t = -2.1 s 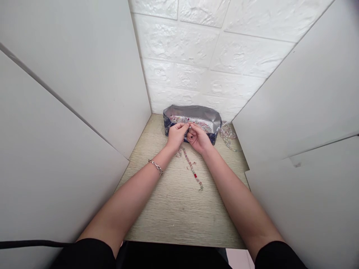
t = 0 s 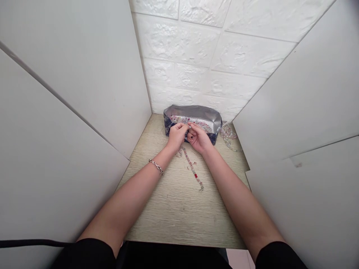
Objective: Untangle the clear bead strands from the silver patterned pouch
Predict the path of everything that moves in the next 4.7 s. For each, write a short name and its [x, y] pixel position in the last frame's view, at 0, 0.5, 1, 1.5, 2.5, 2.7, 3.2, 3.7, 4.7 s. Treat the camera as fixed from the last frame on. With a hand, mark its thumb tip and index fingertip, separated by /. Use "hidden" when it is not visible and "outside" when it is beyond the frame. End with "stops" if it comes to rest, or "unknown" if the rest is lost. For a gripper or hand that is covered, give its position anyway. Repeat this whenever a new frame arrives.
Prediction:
left hand: [189, 127]/[186, 131] [190, 125]/[188, 130] [190, 124]/[187, 130] [190, 122]/[187, 130] [192, 125]/[196, 133] [195, 127]/[197, 134] [190, 122]/[194, 127] [192, 126]/[192, 129] [195, 128]/[197, 130]
right hand: [191, 125]/[190, 123] [190, 125]/[190, 124] [189, 125]/[195, 130] [188, 124]/[191, 129] [251, 78]/[246, 104] [201, 105]/[204, 117] [190, 120]/[190, 126] [196, 128]/[197, 122] [199, 120]/[195, 124]

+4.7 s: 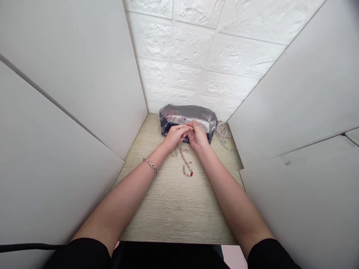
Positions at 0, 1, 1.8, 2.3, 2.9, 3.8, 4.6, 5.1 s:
left hand: [190, 128]/[193, 130] [189, 127]/[187, 134] [191, 130]/[193, 133] [191, 129]/[190, 135] [191, 129]/[185, 137] [188, 125]/[187, 133] [187, 127]/[187, 129] [188, 126]/[187, 128]
right hand: [194, 120]/[191, 124] [190, 122]/[188, 125] [192, 122]/[191, 125] [192, 122]/[191, 125] [190, 122]/[189, 126] [188, 123]/[187, 128] [192, 126]/[192, 122] [192, 126]/[195, 122]

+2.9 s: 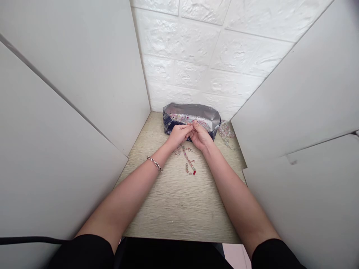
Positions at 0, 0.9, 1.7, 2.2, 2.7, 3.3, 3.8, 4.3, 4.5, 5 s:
left hand: [194, 127]/[188, 135] [191, 123]/[190, 131] [190, 125]/[190, 127] [191, 124]/[190, 126] [193, 126]/[191, 129] stops

